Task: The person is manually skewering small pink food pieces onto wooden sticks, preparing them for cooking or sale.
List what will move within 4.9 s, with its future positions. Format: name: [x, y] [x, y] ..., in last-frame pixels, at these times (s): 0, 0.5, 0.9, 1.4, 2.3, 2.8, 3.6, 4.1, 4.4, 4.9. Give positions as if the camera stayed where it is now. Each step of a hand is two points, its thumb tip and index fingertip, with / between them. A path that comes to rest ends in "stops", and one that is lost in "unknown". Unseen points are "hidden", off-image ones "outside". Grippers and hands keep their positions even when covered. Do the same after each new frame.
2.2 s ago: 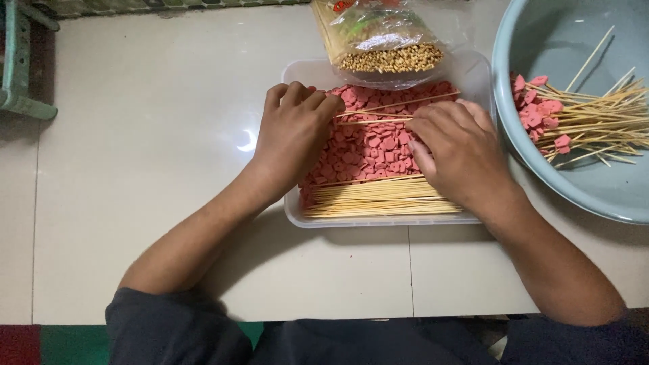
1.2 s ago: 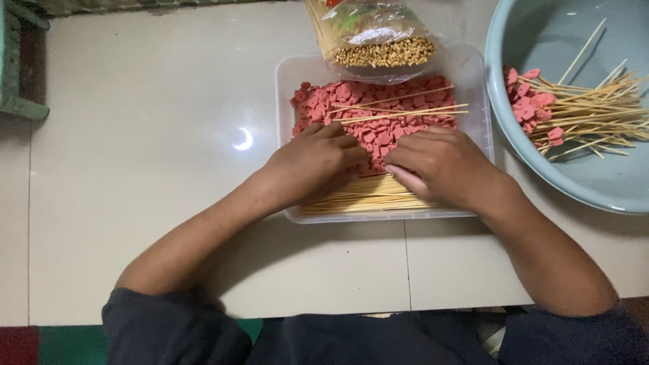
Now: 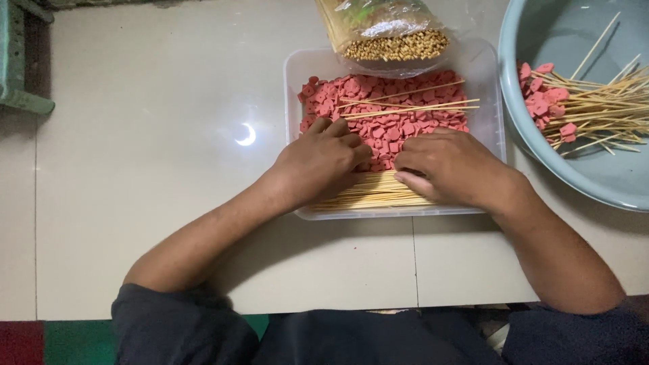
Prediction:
left hand: [359, 174]/[359, 166] [358, 173]/[358, 167] [357, 175]/[356, 167] [355, 175]/[354, 168] [348, 144]/[354, 136] [341, 151]/[351, 141] [373, 138]/[374, 126] [371, 144]/[381, 130] [366, 145]/[379, 131] [355, 138]/[370, 127]
right hand: [399, 176]/[400, 170] [403, 175]/[397, 169] [405, 175]/[396, 169] [396, 174]/[396, 160] [409, 140]/[414, 142] [410, 141]/[404, 136] stops

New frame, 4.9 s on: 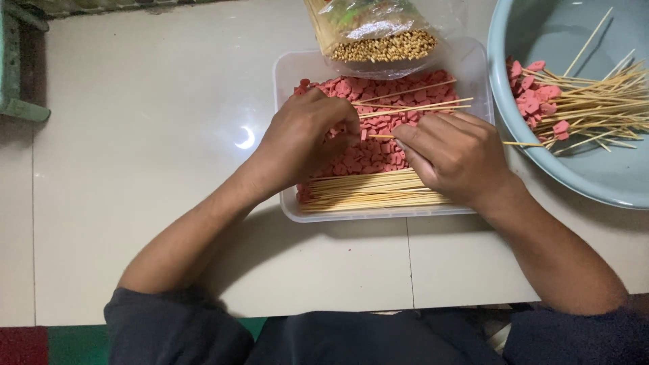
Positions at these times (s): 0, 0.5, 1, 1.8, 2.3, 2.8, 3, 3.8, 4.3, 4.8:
wooden skewer: [451, 140] [451, 140] [420, 112] [393, 97] [393, 97] [393, 97] [393, 97] [393, 97] hidden hidden
wooden skewer: hidden hidden hidden hidden hidden hidden hidden hidden [408, 136] [436, 135]
small pink food piece: [363, 135] [363, 139] [333, 122] hidden hidden hidden hidden hidden hidden hidden
left hand: [347, 140]/[360, 129] [350, 145]/[358, 139] [322, 129]/[325, 121] [316, 115]/[317, 104] [319, 114]/[319, 104] [351, 177]/[354, 166] [352, 181]/[353, 170] [352, 172]/[353, 165] [338, 150]/[343, 142] [340, 154]/[344, 141]
right hand: [404, 139]/[396, 134] [400, 140]/[391, 137] [422, 119]/[413, 118] [404, 147]/[399, 113] [402, 145]/[400, 116] [385, 170]/[389, 164] [390, 176]/[395, 171] [398, 176]/[394, 172] [401, 141]/[398, 136] [404, 141]/[398, 137]

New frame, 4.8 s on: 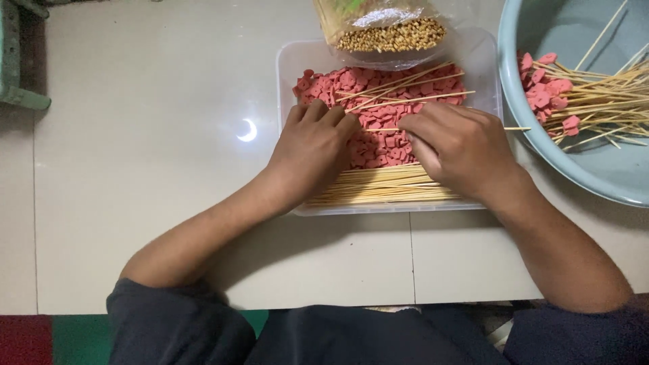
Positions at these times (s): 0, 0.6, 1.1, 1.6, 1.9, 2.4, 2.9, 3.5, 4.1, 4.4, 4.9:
wooden skewer: [442, 129] [467, 131] [465, 131] [465, 131] [463, 128] [461, 127] [462, 125] [462, 127] [428, 116] [408, 100] [404, 96]
small pink food piece: hidden hidden hidden hidden [370, 124] [371, 120] [374, 120] [377, 126] [339, 113] [338, 110] hidden
left hand: [344, 147]/[348, 134] [352, 153]/[354, 144] [346, 156]/[351, 145] [345, 157]/[354, 142] [367, 137]/[373, 127] [373, 125]/[377, 116] [372, 120]/[379, 115] [371, 130]/[380, 114] [325, 117]/[347, 102] [319, 117]/[341, 101] [316, 114]/[335, 100]
right hand: [409, 134]/[403, 130] [409, 136]/[402, 130] [407, 139]/[403, 131] [406, 139]/[402, 134] [413, 131]/[406, 125] [412, 125]/[408, 122] [413, 127]/[408, 122] [410, 130]/[405, 127] [421, 118]/[415, 121] [422, 112]/[413, 107] [408, 137]/[403, 103]

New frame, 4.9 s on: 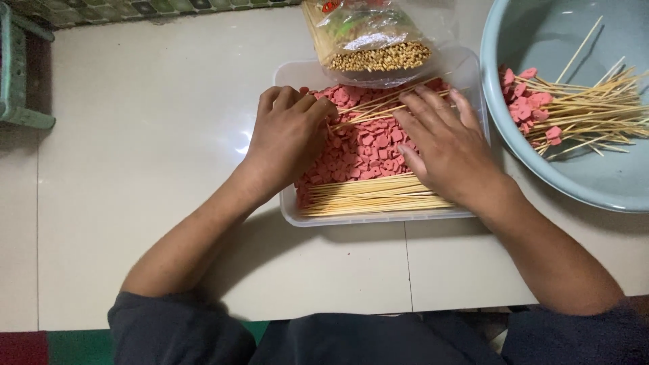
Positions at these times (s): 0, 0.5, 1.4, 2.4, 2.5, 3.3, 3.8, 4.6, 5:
wooden skewer: hidden hidden hidden hidden hidden [401, 161] [424, 141] [448, 144] [450, 143]
left hand: [312, 128]/[330, 115] [312, 130]/[327, 118] [331, 151]/[344, 133] [351, 189]/[352, 182] [351, 190]/[351, 184] [350, 170]/[351, 159] [347, 151]/[354, 149] [337, 163]/[346, 154] [339, 162]/[344, 153]
right hand: [401, 149]/[395, 116] [400, 152]/[394, 117] [392, 148]/[390, 125] [391, 184]/[387, 173] [391, 185]/[386, 175] [388, 167]/[387, 160] [400, 150]/[396, 141] [394, 148]/[408, 153] [399, 145]/[397, 139]

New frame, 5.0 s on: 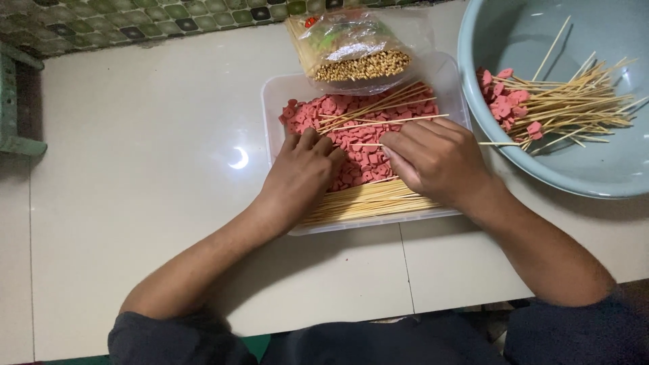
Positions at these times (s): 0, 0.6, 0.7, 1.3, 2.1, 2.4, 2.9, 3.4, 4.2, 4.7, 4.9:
wooden skewer: [436, 144] [434, 143] [435, 142] [436, 141] [435, 142] [414, 133] [385, 118] [383, 114] hidden hidden hidden
small pink food piece: hidden [347, 138] [347, 138] [350, 137] [356, 143] [336, 138] [317, 132] hidden hidden hidden hidden
bunch of skewers with pink tips: hidden hidden hidden hidden hidden hidden hidden [375, 110] [377, 115] [375, 126] [375, 128]
left hand: [330, 170]/[335, 161] [347, 137]/[351, 134] [347, 136]/[353, 132] [346, 139]/[354, 133] [350, 146]/[350, 139] [332, 142]/[335, 137] [307, 139]/[309, 131] [314, 141]/[322, 112] [330, 143]/[334, 126] stops
right hand: [387, 149]/[384, 143] [387, 146]/[383, 141] [387, 146]/[385, 143] [388, 143]/[387, 141] [388, 143]/[384, 141] [393, 138]/[389, 128] [393, 136]/[386, 124] [390, 157]/[379, 122] [387, 153]/[369, 116] [389, 148]/[373, 111] [392, 144]/[376, 110]

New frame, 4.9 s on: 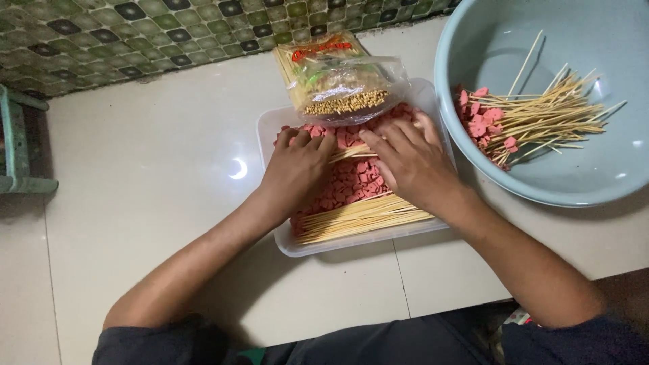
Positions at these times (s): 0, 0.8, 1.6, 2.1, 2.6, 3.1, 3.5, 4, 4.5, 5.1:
bunch of skewers with pink tips: [363, 150] [415, 176] [534, 188] [567, 163] [560, 123] [536, 112] [534, 112] [537, 118] stops
left hand: [319, 166]/[326, 151] [367, 190]/[369, 172] [481, 191]/[484, 181] [529, 168]/[530, 154] [526, 143]/[529, 118] [503, 142]/[514, 108] [519, 152]/[516, 100] [518, 157]/[529, 99] [412, 170]/[409, 115] [337, 206]/[336, 175]
right hand: [380, 163]/[362, 135] [428, 184]/[422, 166] [570, 197]/[568, 179] [622, 157]/[606, 152] [621, 117]/[600, 112] [595, 114]/[574, 107] [586, 113]/[569, 99] [572, 120]/[559, 112] [460, 138]/[443, 135] [365, 177]/[353, 167]

